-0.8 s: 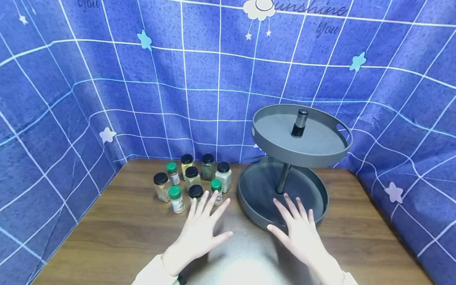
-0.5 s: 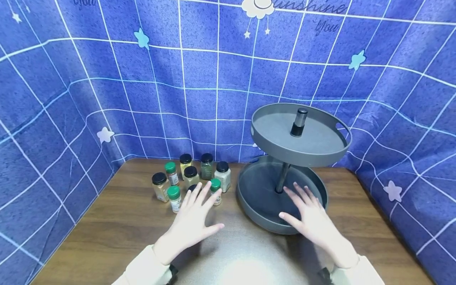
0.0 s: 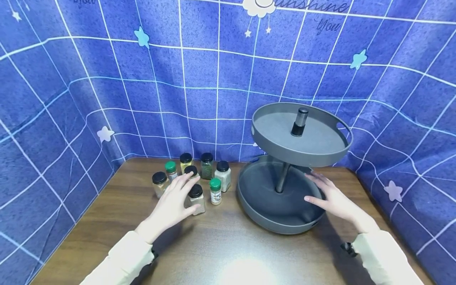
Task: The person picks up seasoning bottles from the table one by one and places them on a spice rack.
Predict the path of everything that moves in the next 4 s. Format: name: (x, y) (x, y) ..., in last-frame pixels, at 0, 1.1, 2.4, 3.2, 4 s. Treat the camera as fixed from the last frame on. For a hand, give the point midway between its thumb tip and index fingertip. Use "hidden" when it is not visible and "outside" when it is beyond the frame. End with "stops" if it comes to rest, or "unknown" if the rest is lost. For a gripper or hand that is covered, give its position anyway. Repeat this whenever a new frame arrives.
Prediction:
black-lidded jar of pale seasoning: (197, 199) (197, 199) (198, 197) (199, 195) (205, 178)
left hand: (194, 192) (195, 190) (193, 194) (194, 192) (203, 174)
right hand: (301, 187) (320, 194) stops

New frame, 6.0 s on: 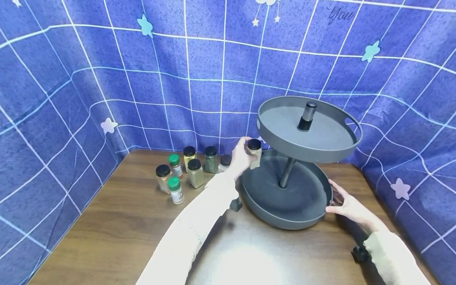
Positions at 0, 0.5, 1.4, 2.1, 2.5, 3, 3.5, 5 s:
black-lidded jar of pale seasoning: (254, 154) (255, 159) (256, 165) stops
left hand: (249, 149) (251, 154) (252, 159) (250, 160) (253, 156) (251, 156) (247, 158) (214, 177)

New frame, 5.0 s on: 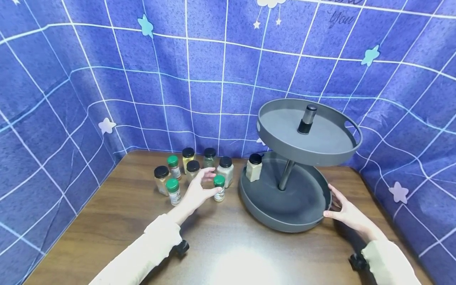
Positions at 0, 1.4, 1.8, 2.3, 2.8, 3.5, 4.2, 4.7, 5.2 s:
green-capped bottle with white label: (219, 188) (219, 188) (220, 188) (223, 185) (226, 178) (233, 171) (242, 167) (246, 168) (249, 171)
left hand: (213, 179) (217, 181) (217, 181) (221, 177) (223, 170) (231, 164) (240, 160) (245, 162) (247, 164)

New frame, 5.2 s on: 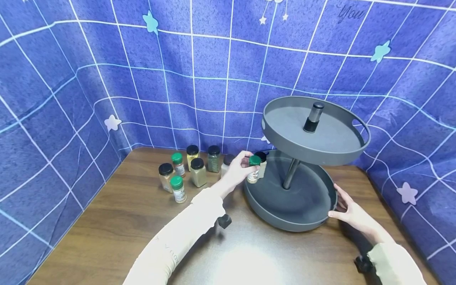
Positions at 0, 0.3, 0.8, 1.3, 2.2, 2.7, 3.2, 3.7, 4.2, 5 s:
left hand: (252, 163) (251, 164) (251, 167) (250, 169) (252, 163) (249, 158) (244, 156) (228, 161) (207, 165) (179, 175)

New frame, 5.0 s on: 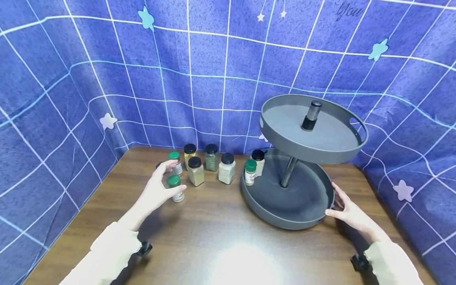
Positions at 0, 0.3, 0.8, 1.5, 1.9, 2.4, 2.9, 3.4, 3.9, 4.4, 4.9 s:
green-capped bottle with white label: (176, 188) (176, 188) (176, 189) (176, 188) (177, 189) (180, 189) (184, 185) (188, 177) (198, 167) (206, 161) (214, 158)
left hand: (176, 174) (172, 177) (174, 182) (172, 184) (173, 183) (175, 183) (179, 179) (184, 170) (192, 160) (202, 153) (210, 151)

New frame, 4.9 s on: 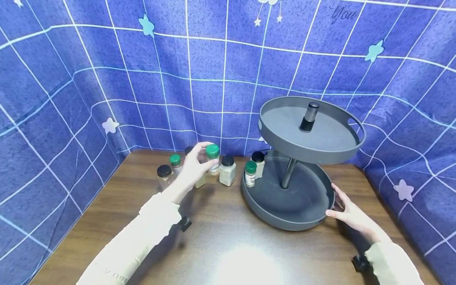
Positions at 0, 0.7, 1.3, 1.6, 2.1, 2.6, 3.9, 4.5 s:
green-capped bottle with white label: (213, 159) (226, 157) (240, 160) (244, 162) (250, 169) (252, 175) (251, 183) (251, 182)
left hand: (210, 153) (224, 151) (238, 153) (243, 156) (249, 163) (250, 170) (247, 179) (247, 179)

